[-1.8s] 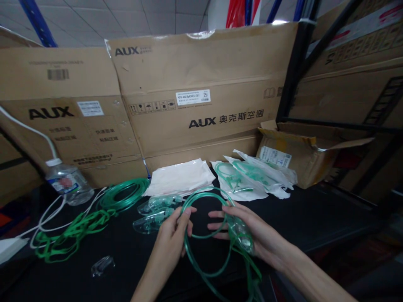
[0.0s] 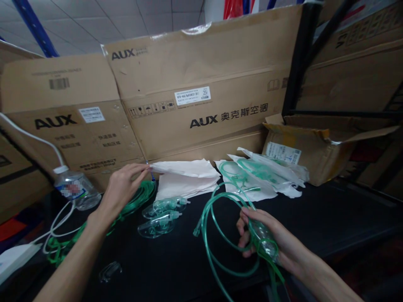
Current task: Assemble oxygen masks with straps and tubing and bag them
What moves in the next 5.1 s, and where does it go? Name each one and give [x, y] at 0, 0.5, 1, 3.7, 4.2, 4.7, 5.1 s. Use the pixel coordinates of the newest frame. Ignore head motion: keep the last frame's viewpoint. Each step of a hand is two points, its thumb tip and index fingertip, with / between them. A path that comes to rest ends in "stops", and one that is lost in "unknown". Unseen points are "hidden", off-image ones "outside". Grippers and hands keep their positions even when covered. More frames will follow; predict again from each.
oxygen mask with coiled green tubing and strap: [239, 237] [291, 248] [285, 254] hidden hidden outside outside
white and clear packaging bag: [184, 169] [208, 213] [188, 177] hidden [227, 230] [225, 225] [228, 224]
white and clear packaging bag: hidden [194, 185] [209, 167] [176, 185] stops
left hand: [150, 172]/[153, 170] [226, 249]/[234, 240] [160, 179]/[162, 172] unknown
right hand: [241, 208]/[246, 221] [288, 236]/[302, 254] [277, 236]/[289, 259] unknown

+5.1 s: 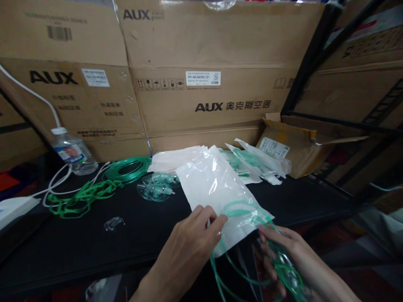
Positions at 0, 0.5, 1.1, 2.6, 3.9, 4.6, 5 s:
oxygen mask with coiled green tubing and strap: [255, 252] [250, 252] [244, 242] [248, 231] [247, 232] [238, 220] [235, 216]
white and clear packaging bag: [219, 197] [210, 184] [196, 184] [215, 198] [229, 199] [222, 198] [219, 192]
left hand: [215, 229]/[226, 226] [222, 225]/[229, 225] [230, 228]/[232, 225] [224, 244]/[231, 245] [255, 225]/[257, 218] [266, 240]/[267, 232] [247, 221]/[249, 216]
right hand: [251, 226]/[262, 244] [255, 231]/[240, 221] [251, 212]/[245, 210] [270, 220]/[262, 205] [277, 229]/[259, 222] [262, 245]/[263, 228] [263, 260]/[258, 228]

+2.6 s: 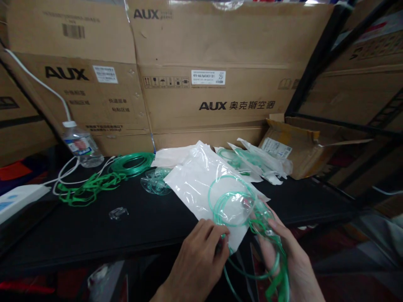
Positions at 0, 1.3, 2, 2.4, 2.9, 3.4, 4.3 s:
oxygen mask with coiled green tubing and strap: [247, 225] [245, 226] [237, 215] [234, 211] [248, 206] [235, 213] [234, 203]
white and clear packaging bag: [215, 193] [229, 194] [223, 193] [220, 188] [240, 192] [227, 203] [244, 203]
left hand: [223, 236]/[229, 237] [253, 220]/[256, 214] [264, 234]/[265, 227] [246, 216]/[248, 212] [275, 248]/[274, 243] [261, 229]/[258, 229] [269, 238]/[273, 239]
right hand: [268, 215]/[261, 201] [274, 224]/[257, 217] [260, 238]/[261, 223] [260, 252]/[256, 224] [257, 246]/[259, 240] [268, 239]/[266, 223] [252, 245]/[241, 232]

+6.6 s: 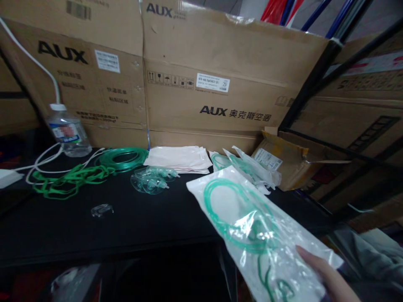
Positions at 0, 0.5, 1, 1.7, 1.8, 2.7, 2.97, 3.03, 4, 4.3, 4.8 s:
oxygen mask with coiled green tubing and strap: [249, 180] [262, 160] [263, 161] [257, 171] [257, 170] [255, 173] stops
white and clear packaging bag: [249, 181] [261, 158] [263, 157] [256, 168] [256, 168] [254, 171] stops
clear green oxygen mask: [149, 184] [149, 184] [149, 184] [149, 184] [149, 184] [149, 184] [149, 184] [149, 184] [172, 174] [190, 190] [191, 205]
bagged oxygen mask: [224, 164] [224, 164] [225, 172] [215, 170] stops
bagged oxygen mask: [246, 169] [246, 169] [247, 172] [235, 174] stops
bagged oxygen mask: [258, 168] [258, 168] [254, 166] [245, 169] stops

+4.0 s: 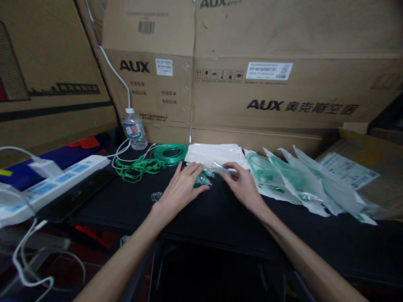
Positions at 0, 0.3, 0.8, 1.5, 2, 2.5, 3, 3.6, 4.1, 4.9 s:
clear green oxygen mask: [217, 172] [240, 192] [243, 209] [243, 212] [242, 213] [236, 217] [232, 222] [231, 226] [232, 226] [234, 229]
small metal nose clip: hidden hidden [166, 198] hidden hidden [209, 213] [212, 210] [217, 218] [219, 219] [220, 222]
left hand: [209, 185]/[208, 166] [188, 199]/[186, 173] [166, 206]/[169, 193] [178, 198]/[179, 200] [187, 195]/[191, 196] [204, 211]/[208, 203] [211, 217]/[211, 209] [220, 226]/[221, 217] [216, 227]/[224, 215] [218, 229]/[227, 216]
right hand: [220, 172]/[222, 168] [244, 185]/[238, 184] [247, 203]/[236, 200] [247, 209]/[234, 201] [246, 211]/[235, 201] [235, 221]/[232, 208] [232, 229]/[230, 217] [226, 230]/[225, 226] [226, 230]/[226, 227] [227, 236]/[224, 227]

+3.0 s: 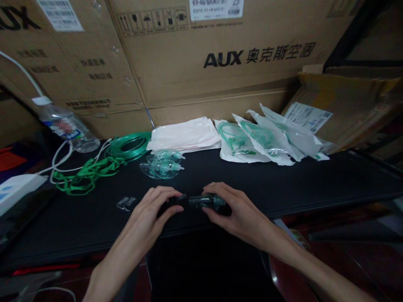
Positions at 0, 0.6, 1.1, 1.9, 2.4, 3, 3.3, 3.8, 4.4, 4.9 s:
clear green oxygen mask: [207, 202] [205, 206] [207, 206] [208, 209] [204, 213] [200, 206] [197, 198] [192, 203] stops
small metal nose clip: [183, 198] [186, 206] [187, 207] [189, 210] [184, 214] [188, 196] [186, 193] [187, 200] [190, 198] [193, 200]
left hand: [182, 205]/[183, 197] [191, 214]/[190, 203] [186, 216]/[191, 201] [188, 218]/[194, 201] [188, 219]/[190, 211] [187, 199]/[189, 192] [184, 197]/[184, 186] [182, 202]/[182, 196] [187, 201]/[185, 193] [188, 201]/[187, 196]
right hand: [206, 210]/[201, 200] [199, 214]/[196, 211] [198, 214]/[198, 211] [198, 222]/[194, 214] [196, 226]/[192, 216] [203, 215]/[186, 205] [205, 213]/[193, 194] [192, 205]/[185, 198] [195, 206]/[188, 192] [198, 204]/[192, 198]

